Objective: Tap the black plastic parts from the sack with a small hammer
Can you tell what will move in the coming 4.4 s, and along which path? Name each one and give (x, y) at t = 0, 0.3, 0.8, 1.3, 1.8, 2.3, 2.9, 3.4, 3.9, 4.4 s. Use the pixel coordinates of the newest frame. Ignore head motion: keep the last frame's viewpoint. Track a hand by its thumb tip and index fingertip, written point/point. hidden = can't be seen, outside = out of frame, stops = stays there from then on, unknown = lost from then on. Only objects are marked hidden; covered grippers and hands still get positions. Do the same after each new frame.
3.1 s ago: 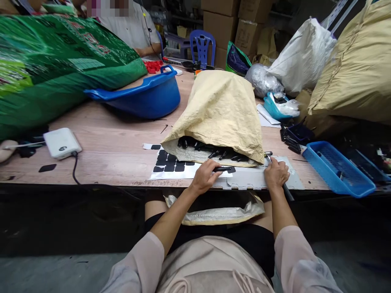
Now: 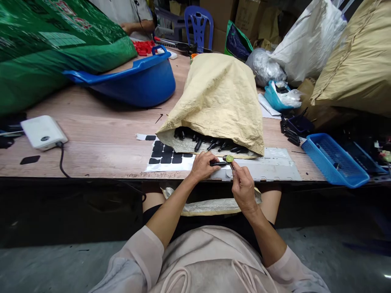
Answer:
small hammer with yellow tip: (232, 167) (243, 164) (271, 157) (270, 156) (270, 156) (280, 155) (229, 168) (231, 168) (226, 170) (239, 167)
black plastic part: (218, 164) (218, 163) (221, 174) hidden hidden hidden hidden hidden hidden hidden
black plastic part: hidden hidden hidden hidden (197, 148) (220, 164) (217, 164) (217, 164) (216, 163) (220, 163)
left hand: (219, 166)/(218, 163) (218, 166)/(217, 163) (222, 179)/(222, 175) (215, 190)/(215, 188) (200, 152)/(198, 151) (218, 166)/(217, 163) stops
right hand: (233, 172)/(228, 160) (245, 168)/(242, 156) (270, 158)/(270, 152) (270, 158)/(270, 153) (270, 158)/(270, 153) (276, 159)/(277, 150) (232, 170)/(226, 161) (233, 172)/(228, 163) (231, 170)/(224, 162) (241, 169)/(236, 161)

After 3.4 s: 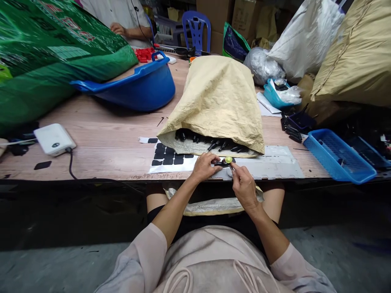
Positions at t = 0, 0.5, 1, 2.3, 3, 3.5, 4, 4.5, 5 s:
small hammer with yellow tip: (232, 168) (227, 169) (240, 166) (247, 166) (239, 166) (237, 166) (237, 167) (235, 166) (235, 162)
left hand: (220, 167)/(220, 162) (221, 167)/(220, 164) (218, 167)/(220, 161) (227, 162)/(225, 158) (220, 165)/(220, 161) stops
right hand: (235, 171)/(229, 162) (232, 169)/(225, 161) (242, 168)/(237, 160) (248, 168)/(245, 161) (241, 169)/(237, 161) (237, 167)/(235, 158) (238, 169)/(234, 160) (236, 169)/(231, 158) (236, 168)/(229, 158)

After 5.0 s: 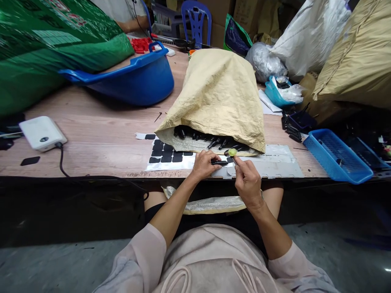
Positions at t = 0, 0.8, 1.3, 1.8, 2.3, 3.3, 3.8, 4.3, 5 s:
small hammer with yellow tip: (235, 161) (270, 161) (271, 159) (258, 160) (233, 169) (249, 167) (242, 167) (230, 167) (269, 162)
right hand: (237, 167)/(230, 157) (269, 165)/(269, 156) (270, 163)/(268, 155) (258, 163)/(255, 153) (238, 174)/(229, 163) (250, 170)/(247, 161) (243, 171)/(240, 161) (234, 172)/(226, 161) (269, 164)/(265, 155)

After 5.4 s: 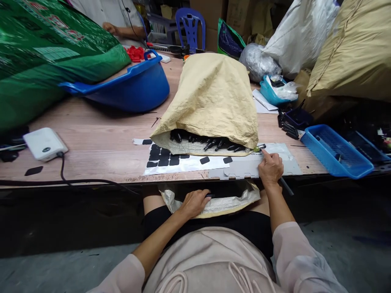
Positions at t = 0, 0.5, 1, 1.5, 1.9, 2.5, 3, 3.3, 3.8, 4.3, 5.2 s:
small hammer with yellow tip: (265, 155) (265, 156) (265, 156) (250, 160) (225, 166) (231, 164) (272, 154) (271, 154) (271, 153) (271, 153) (272, 157)
black plastic part: hidden (178, 136) (209, 156) (218, 162) (217, 163) (219, 163) (219, 161) (220, 171) (217, 179) (218, 182) (204, 194)
left hand: (209, 199)/(211, 195) (182, 139)/(179, 136) (205, 159)/(205, 154) (216, 166)/(217, 162) (217, 167)/(217, 163) (217, 167)/(217, 163) (217, 163)/(217, 164) (215, 171)/(217, 176) (212, 182)/(213, 188) (213, 185)/(214, 190) (205, 197)/(204, 193)
right hand: (265, 158)/(262, 151) (264, 158)/(261, 150) (263, 158)/(263, 151) (251, 162)/(247, 159) (227, 169)/(220, 160) (236, 166)/(230, 157) (273, 155)/(272, 149) stops

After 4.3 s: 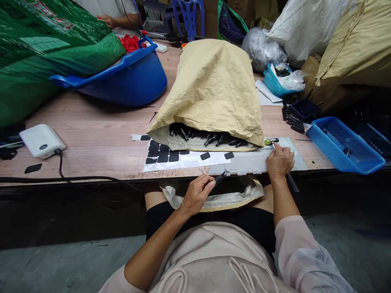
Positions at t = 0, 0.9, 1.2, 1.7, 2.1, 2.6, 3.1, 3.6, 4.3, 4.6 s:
black plastic part: (219, 178) (205, 190) hidden hidden hidden hidden hidden hidden hidden hidden
left hand: (214, 181)/(215, 186) (206, 192)/(205, 188) (207, 195)/(207, 191) (206, 197)/(207, 195) (206, 198)/(207, 197) (208, 198)/(208, 200) (208, 198)/(207, 205) stops
right hand: (274, 149)/(273, 144) (275, 148)/(275, 143) (296, 129)/(298, 123) (291, 115)/(290, 110) (311, 117)/(308, 115) (298, 137)/(294, 133) unknown

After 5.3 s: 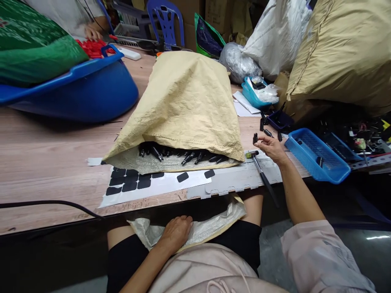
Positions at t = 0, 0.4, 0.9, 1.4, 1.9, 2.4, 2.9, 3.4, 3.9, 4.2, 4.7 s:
small hammer with yellow tip: (258, 167) (258, 167) (258, 167) (258, 167) (260, 166) (227, 188) (200, 191) (202, 190) (255, 162) (256, 153) (255, 151)
bunch of black plastic parts: hidden (264, 146) (271, 143) (278, 138) stops
black plastic part: hidden hidden hidden (154, 150) (164, 165) (194, 177) (194, 177) (195, 177) (194, 176) (194, 172) (170, 169)
left hand: (190, 222)/(190, 228) (190, 222)/(190, 228) (191, 222)/(193, 224) (158, 152)/(156, 154) (168, 165)/(167, 160) (197, 181)/(196, 175) (197, 181)/(196, 177) (197, 181)/(197, 176) (197, 178)/(197, 176) (190, 171)/(192, 177) (170, 170)/(176, 168)
right hand: (253, 144)/(254, 141) (265, 152)/(266, 150) unknown

